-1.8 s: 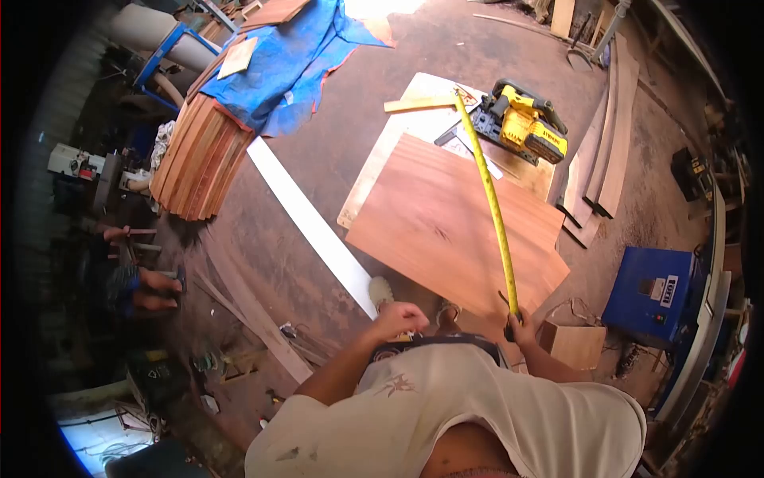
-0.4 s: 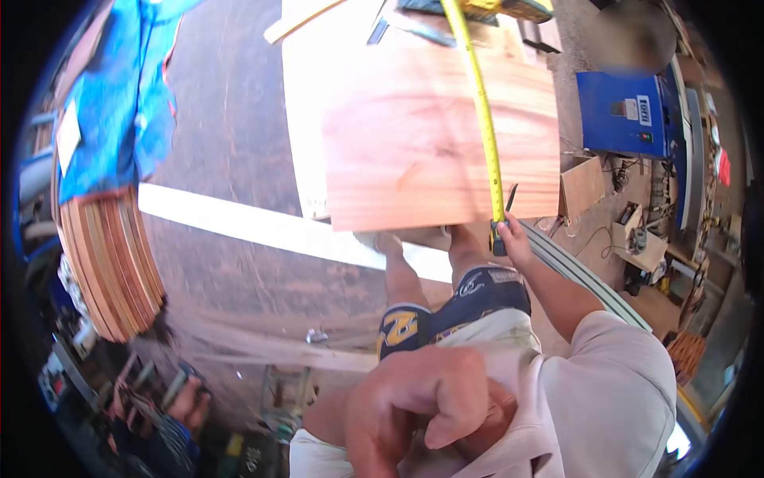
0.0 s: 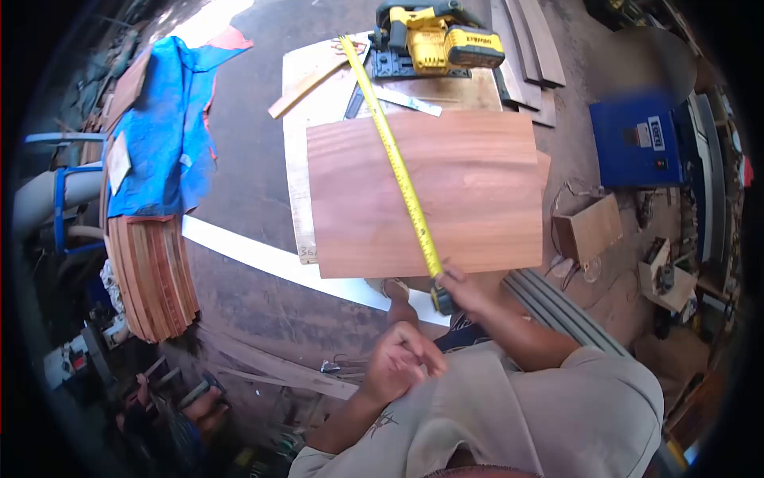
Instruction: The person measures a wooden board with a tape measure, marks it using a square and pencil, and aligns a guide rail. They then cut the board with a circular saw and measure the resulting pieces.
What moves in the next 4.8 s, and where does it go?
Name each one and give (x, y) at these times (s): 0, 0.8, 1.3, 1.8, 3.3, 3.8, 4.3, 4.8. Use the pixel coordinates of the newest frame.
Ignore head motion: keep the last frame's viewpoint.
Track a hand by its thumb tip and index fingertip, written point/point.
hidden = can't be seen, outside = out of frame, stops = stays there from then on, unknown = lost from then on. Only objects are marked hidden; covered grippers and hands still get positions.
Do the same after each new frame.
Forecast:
yellow and black tape measure: (443, 298) (455, 236) (325, 136) (309, 105) stops
reddish wooden board with dark knot: (424, 195) (424, 195) (424, 195) (424, 195) (425, 201) (416, 223) (380, 251) (230, 285)
left hand: (418, 362)/(415, 349) (341, 293)/(332, 285) (302, 246)/(296, 233) (322, 266)/(318, 251) (333, 253)/(316, 256) (301, 255)/(302, 268) (278, 314)/(283, 320) (208, 357)/(222, 362)
right hand: (438, 276)/(433, 272) (439, 225)/(444, 200) (306, 130)/(327, 111) (329, 165)/(329, 139) (535, 221)/(528, 228) (551, 259)/(548, 275) (539, 251)/(534, 264) (320, 244)/(356, 248)

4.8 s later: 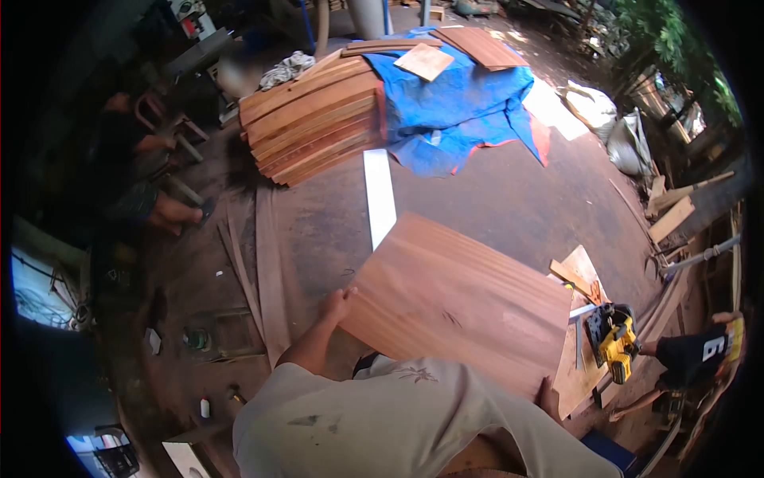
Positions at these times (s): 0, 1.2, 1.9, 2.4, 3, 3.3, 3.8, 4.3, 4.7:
reddish wooden board with dark knot: (460, 305) (345, 105) (311, 82) stops
left hand: (356, 289)/(344, 298) (267, 139)/(266, 154) (263, 101)/(260, 111) (310, 103)/(299, 105) (373, 84)/(368, 90) (416, 65)/(411, 68) (478, 85)/(472, 87) (496, 61)/(491, 65) (485, 55)/(480, 61)
right hand: (545, 378)/(537, 391) (412, 87)/(419, 103) (356, 63)/(365, 73) (361, 87)/(367, 89) (488, 100)/(488, 111) (516, 43)/(503, 40) (543, 61)/(533, 62) (534, 73)/(536, 77) (529, 65)/(533, 67)

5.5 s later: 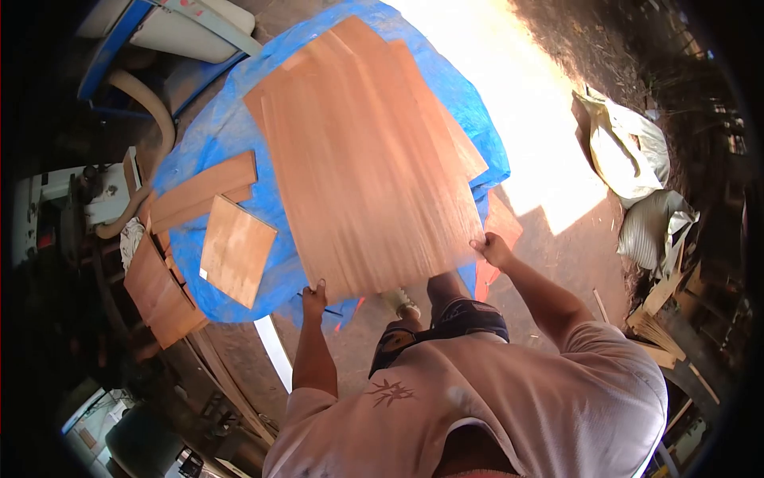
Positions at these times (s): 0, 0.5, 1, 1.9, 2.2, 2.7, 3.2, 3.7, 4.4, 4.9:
reddish straight-grained wooden board: (364, 173) (379, 268) (384, 294) (339, 275) (304, 294) (352, 440) (334, 456) outside outside outside
left hand: (325, 281)/(317, 289) (292, 294)/(301, 294) (298, 328)/(302, 327) (236, 290)/(241, 286) (184, 355)/(198, 336) (219, 451)/(228, 428) (242, 449)/(253, 434) outside/(297, 474) outside outside
right hand: (471, 243)/(481, 245) (469, 351)/(472, 356) (479, 343)/(472, 343) (396, 353)/(420, 338) (377, 451)/(410, 435) outside outside outside outside outside

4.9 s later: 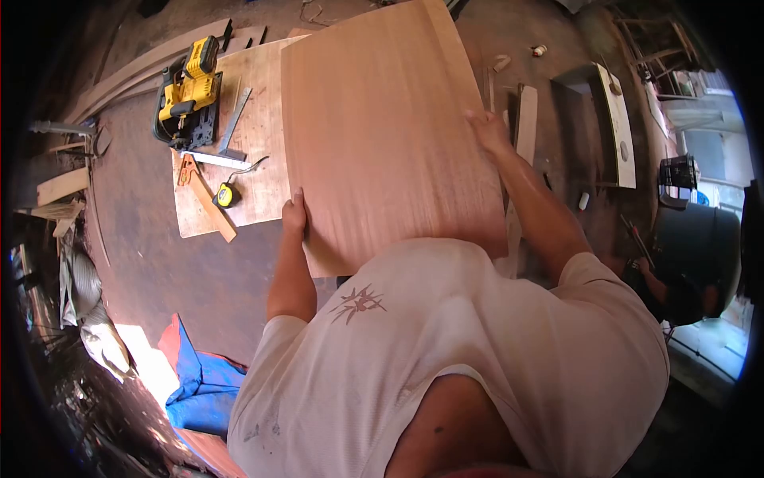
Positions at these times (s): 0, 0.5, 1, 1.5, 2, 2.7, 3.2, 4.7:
reddish straight-grained wooden board: (388, 143) (403, 101) (401, 97) (329, 143) (260, 154) (262, 124) (262, 107) (392, 107)
left hand: (298, 189)/(300, 203) (345, 198)/(341, 219) (383, 192)/(362, 195) (358, 197)/(329, 174) (241, 250)/(223, 249) (246, 225)/(215, 248) (250, 214)/(220, 236) (460, 191)/(454, 203)
right hand: (466, 112)/(470, 116) (463, 66)/(465, 71) (447, 52)/(447, 55) (336, 110)/(326, 118) (408, 160)/(407, 163) (428, 95)/(432, 95) (336, 63)/(323, 58) (427, 30)/(411, 37)

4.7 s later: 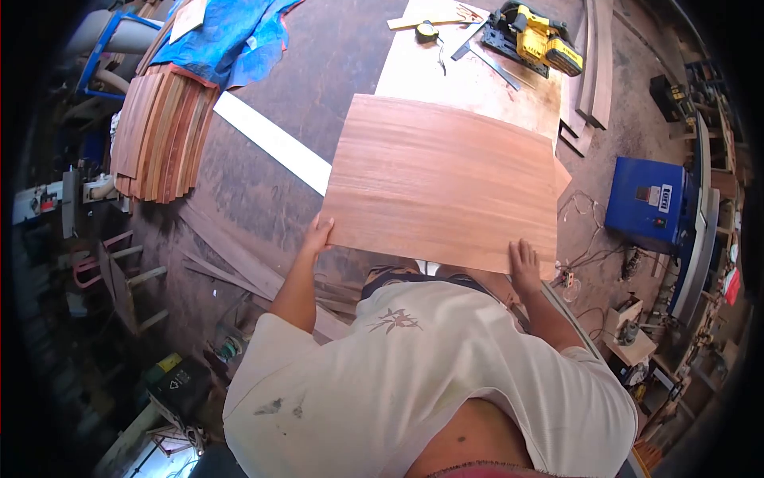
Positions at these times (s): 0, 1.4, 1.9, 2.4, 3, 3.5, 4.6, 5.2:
reddish straight-grained wooden board: (442, 185) (420, 170) (382, 164) (362, 174) (448, 135) (492, 157) (463, 138) (464, 124)
left hand: (334, 218)/(327, 214) (372, 200)/(384, 204) (323, 181)/(324, 198) (298, 191)/(295, 193) (399, 109)/(379, 104) (546, 117)/(534, 94) (464, 117)/(468, 99) (436, 118)/(438, 99)
right hand: (518, 265)/(514, 243) (492, 250)/(485, 255) (479, 157)/(493, 151) (446, 168)/(460, 175) (478, 206)/(457, 198) (481, 234)/(463, 229) (455, 207)/(446, 217) (451, 186)/(447, 197)

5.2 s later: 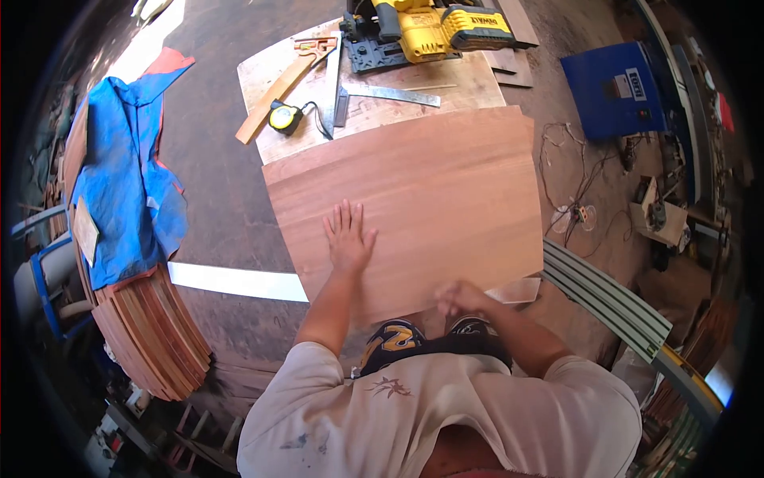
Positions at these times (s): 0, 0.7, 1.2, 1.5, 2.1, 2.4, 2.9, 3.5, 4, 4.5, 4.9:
reddish straight-grained wooden board: (408, 215) (409, 210) (424, 200) stops
steel try square with dark handle: (376, 93) (376, 93) (376, 93) (376, 93) (337, 140) (447, 193) (541, 247) (517, 236) (528, 241) (539, 246) (541, 238)
light wooden pencil: (430, 87) (430, 87) (430, 87) (430, 87) (430, 87) (494, 159) (544, 267) (540, 263) (528, 274) (543, 270) (553, 261)
left hand: (373, 232)/(359, 206) (306, 203)/(281, 215) (317, 171)/(291, 163) (355, 113)/(345, 95) (322, 177)/(316, 169) (436, 227)/(439, 224) (510, 243)/(513, 230) (514, 235)/(524, 190) unknown
right hand: (436, 296)/(438, 302) (429, 161)/(440, 134) (433, 158)/(443, 131) (435, 156)/(445, 131) (439, 87)/(435, 85) (492, 168)/(489, 169) (542, 272)/(538, 270) (539, 267)/(541, 258) (526, 275)/(526, 271) (538, 267)/(533, 268) (547, 264)/(542, 262)

